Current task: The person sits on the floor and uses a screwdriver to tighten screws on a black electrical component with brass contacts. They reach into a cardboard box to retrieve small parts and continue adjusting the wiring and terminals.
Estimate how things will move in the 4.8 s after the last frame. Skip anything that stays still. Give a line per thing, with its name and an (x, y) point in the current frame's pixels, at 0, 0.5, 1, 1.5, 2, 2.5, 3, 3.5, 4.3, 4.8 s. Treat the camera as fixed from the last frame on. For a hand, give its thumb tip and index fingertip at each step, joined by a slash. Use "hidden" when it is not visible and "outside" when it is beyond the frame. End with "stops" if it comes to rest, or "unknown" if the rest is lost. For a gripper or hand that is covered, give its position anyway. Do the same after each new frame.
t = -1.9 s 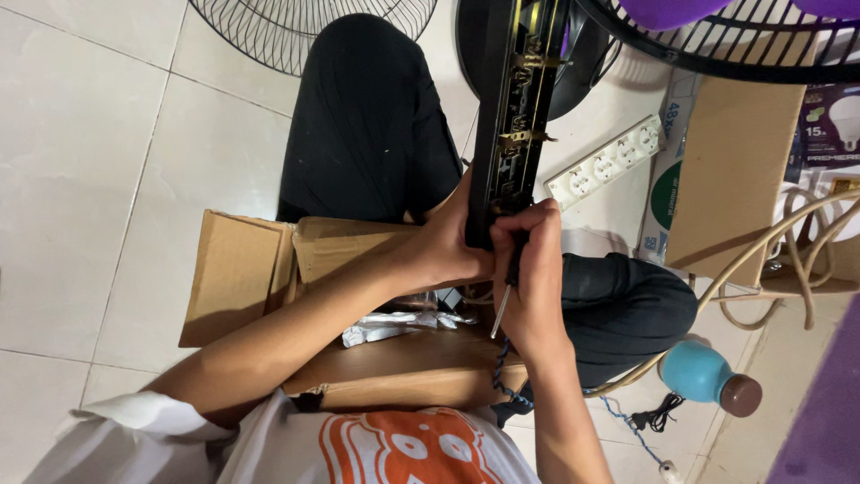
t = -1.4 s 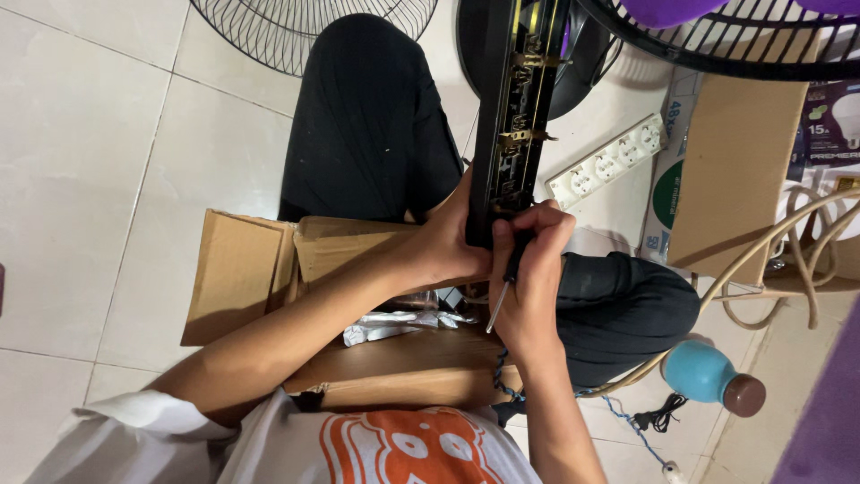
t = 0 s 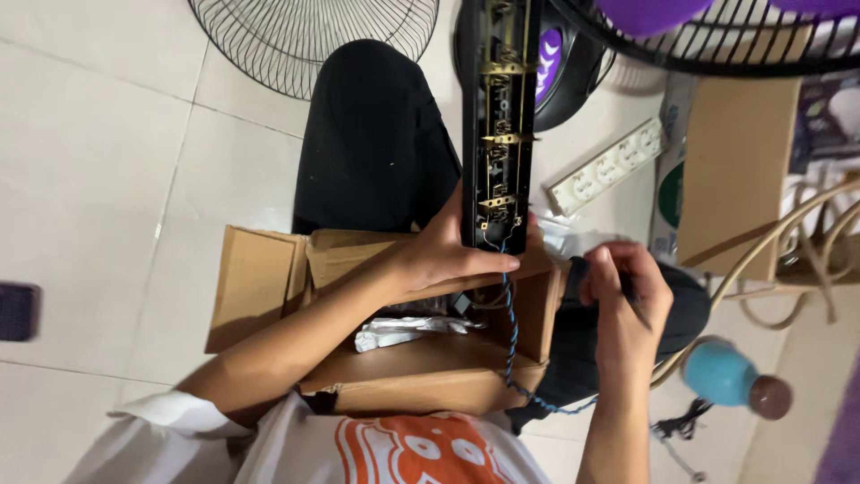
black power strip base with brass contacts: (501, 105) (509, 108) (576, 81) (813, 131) (847, 196) (569, 77) (526, 97) (533, 108) (542, 120) (550, 125)
black-handled screwdriver: (629, 296) (622, 270) (653, 292) (621, 264) (627, 273) (687, 318) (629, 295) (622, 280) (582, 275) (563, 258)
left hand: (513, 265)/(512, 183) (526, 268)/(522, 203) (580, 280)/(574, 196) (643, 292)/(719, 170) (625, 295)/(724, 200) (552, 280)/(569, 225) (543, 265)/(558, 184) (544, 272)/(560, 230) (544, 278)/(554, 233) (542, 283)/(550, 232)
right hand: (599, 250)/(593, 258) (635, 251)/(616, 260) (646, 267)/(614, 232) (613, 247)/(592, 242) (614, 258)/(592, 239) (666, 304)/(655, 308) (608, 295)/(605, 292) (616, 284)/(611, 266) (558, 271)/(566, 263) (538, 251)/(548, 246)

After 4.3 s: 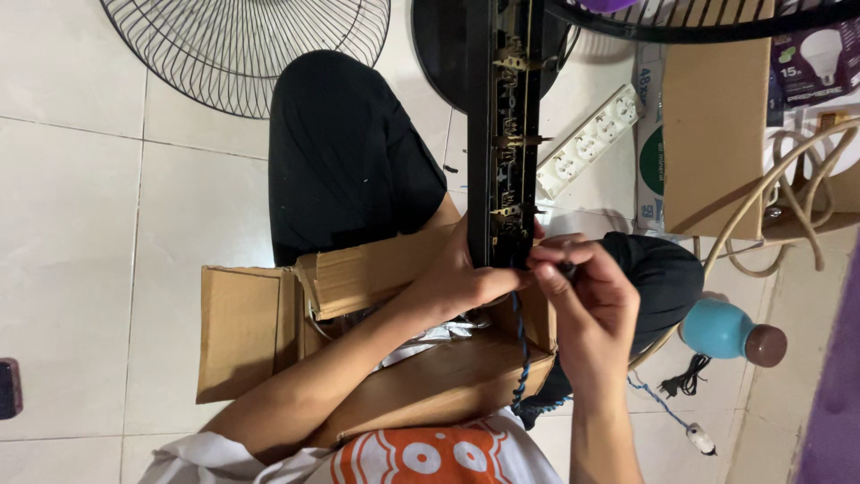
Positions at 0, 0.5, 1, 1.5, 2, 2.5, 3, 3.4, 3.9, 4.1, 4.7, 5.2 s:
black power strip base with brass contacts: (505, 108) (514, 111) (518, 110) (519, 110) (522, 105) (522, 95) stops
black-handled screwdriver: (567, 270) (545, 255) (555, 250) (544, 253) (550, 262) (552, 273) (564, 276) (558, 275) (555, 277) (559, 275) (568, 272) (613, 277)
right hand: (541, 268)/(550, 260) (518, 250)/(528, 244) (513, 240)/(531, 246) (499, 244)/(529, 254) (509, 244)/(523, 249) (519, 270)/(525, 239) (523, 259)/(528, 239) (516, 251)/(520, 239) (514, 255)/(520, 238) (514, 255)/(521, 236) (525, 254)/(529, 232) (624, 294)/(635, 273)

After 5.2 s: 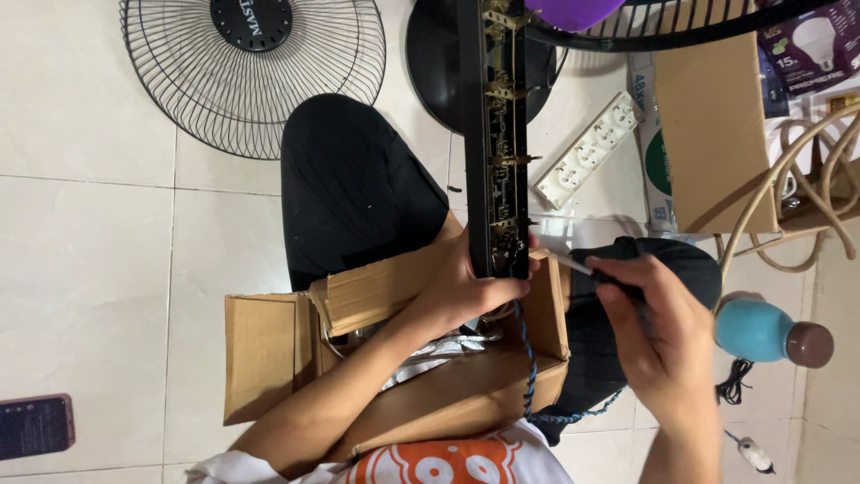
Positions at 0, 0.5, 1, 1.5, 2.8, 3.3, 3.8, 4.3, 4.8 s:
black power strip base with brass contacts: (494, 121) (495, 122) (496, 123) (495, 121) (496, 119) (498, 119) (498, 118) (522, 120) (516, 124)
black-handled screwdriver: (598, 274) (572, 283) (566, 281) (565, 277) (562, 272) (560, 266) (557, 276) (574, 292) (574, 301)
left hand: (528, 288)/(527, 237) (527, 289)/(522, 235) (528, 291)/(525, 239) (528, 291)/(524, 238) (523, 288)/(522, 236) (519, 285)/(521, 234) (514, 280)/(518, 218) (519, 287)/(528, 219) (529, 292)/(530, 233)
right hand: (610, 289)/(617, 268) (591, 297)/(599, 284) (583, 294)/(591, 280) (582, 289)/(585, 270) (577, 292)/(596, 267) (571, 284)/(603, 277) (593, 301)/(575, 264) (586, 310)/(585, 307) (581, 322)/(600, 317)

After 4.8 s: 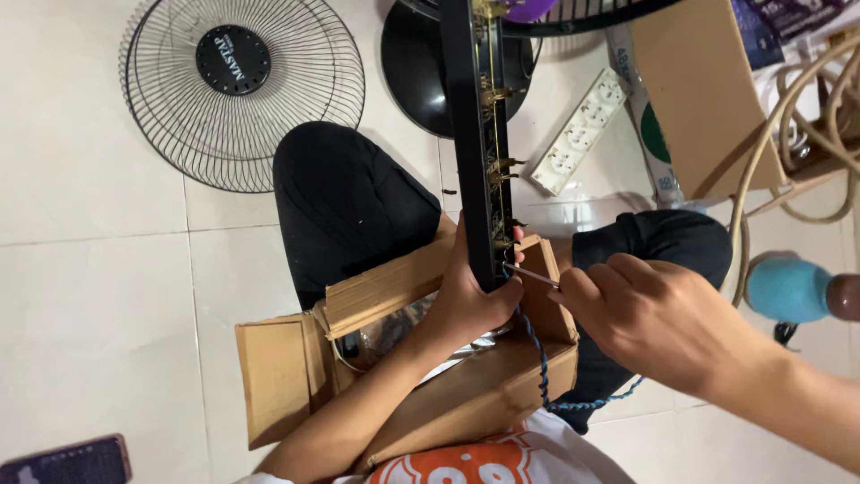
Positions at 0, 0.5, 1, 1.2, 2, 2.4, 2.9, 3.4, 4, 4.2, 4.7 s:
black power strip base with brass contacts: (476, 118) (483, 120) (492, 130) (490, 134) (505, 141) (519, 144) (501, 129) (530, 147) (542, 142) (504, 113) (506, 121)
black-handled screwdriver: (556, 284) (558, 284) (555, 300) (552, 302) (547, 302) (547, 302) (549, 292) (548, 302) (547, 309) (604, 302) (646, 342)
left hand: (519, 280)/(509, 223) (519, 283)/(514, 232) (519, 292)/(519, 245) (518, 294)/(519, 247) (524, 295)/(525, 250) (527, 296)/(530, 252) (529, 289)/(529, 249) (534, 299)/(531, 239) (549, 304)/(546, 252) (546, 300)/(548, 245) (568, 307)/(565, 256)
right hand: (566, 303)/(584, 295) (572, 276)/(592, 315) (590, 316)/(582, 299) (574, 329)/(564, 308) (577, 322)/(574, 307) (556, 311)/(559, 324) (566, 312)/(573, 305) (556, 313)/(553, 316) (563, 309)/(579, 329) (616, 301)/(635, 336) (560, 325)/(589, 310)

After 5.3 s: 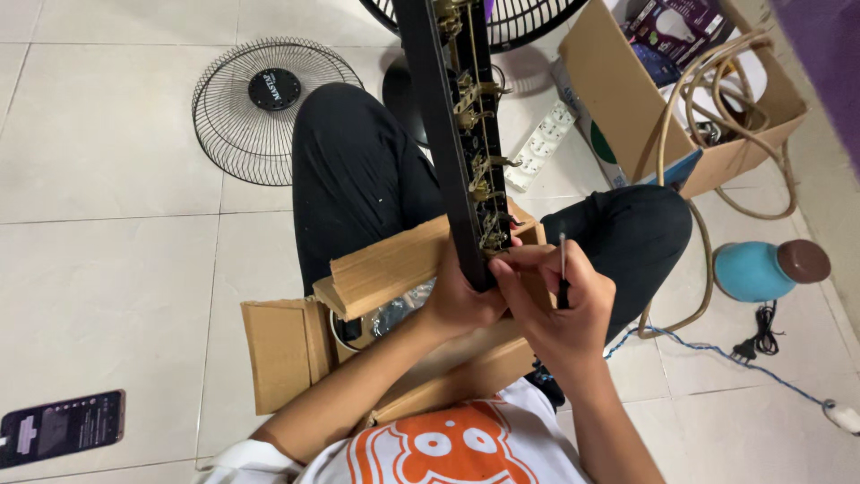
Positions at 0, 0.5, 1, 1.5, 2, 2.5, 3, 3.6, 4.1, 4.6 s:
black power strip base with brass contacts: (457, 114) (461, 108) (459, 118) (424, 156) (601, 42) (532, 128) (538, 144) (534, 160) stops
black-handled screwdriver: (563, 280) (555, 283) (565, 280) (555, 233) (591, 249) (631, 266) (632, 222) (587, 234) (583, 244) (578, 239)
left hand: (512, 270)/(503, 225) (513, 267)/(499, 220) (518, 279)/(503, 229) (521, 300)/(505, 242) (597, 214)/(622, 145) (552, 265)/(566, 204) (551, 274)/(566, 223) (551, 272)/(558, 243) stops
right hand: (500, 261)/(539, 276) (500, 266)/(529, 276) (500, 271)/(544, 278) (526, 245)/(537, 240) (566, 259)/(550, 251) (622, 278)/(634, 256) (673, 239)/(659, 221) (597, 235)/(590, 219) (569, 249)/(593, 229) (572, 248)/(605, 231)

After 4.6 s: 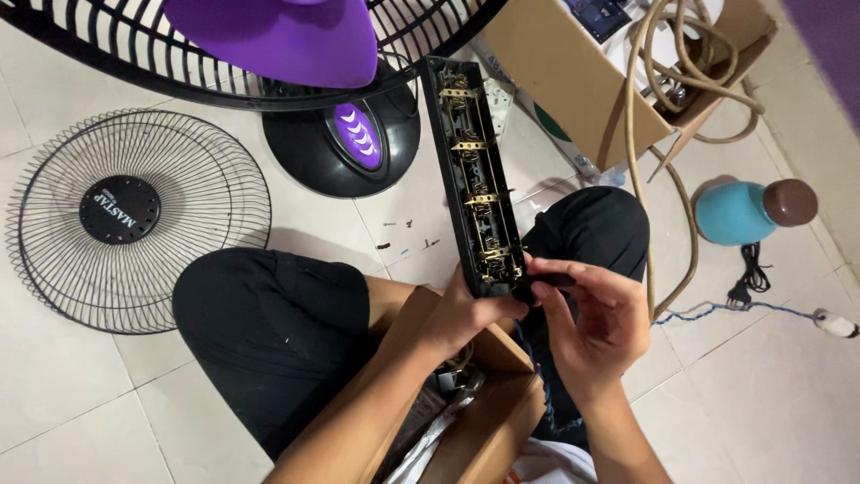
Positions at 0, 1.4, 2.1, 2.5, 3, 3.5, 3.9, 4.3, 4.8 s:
black-handled screwdriver: (548, 280) (553, 290) (535, 293) (541, 293) (543, 296) (539, 275) (560, 283) (542, 277) (555, 278)
left hand: (521, 311)/(526, 264) (523, 304)/(525, 267) (521, 303)/(523, 268) (526, 303)/(523, 267) (520, 301)/(518, 266) (523, 291)/(517, 253) (534, 286)/(521, 250) (521, 290)/(521, 254) (526, 290)/(519, 251)
right hand: (542, 287)/(576, 269) (571, 293)/(604, 290) (560, 287)/(579, 286) (540, 298)/(584, 288) (538, 291)/(566, 291) (542, 278)/(566, 270) (544, 279)/(579, 282) (544, 275)/(567, 272) (544, 276)/(582, 278)

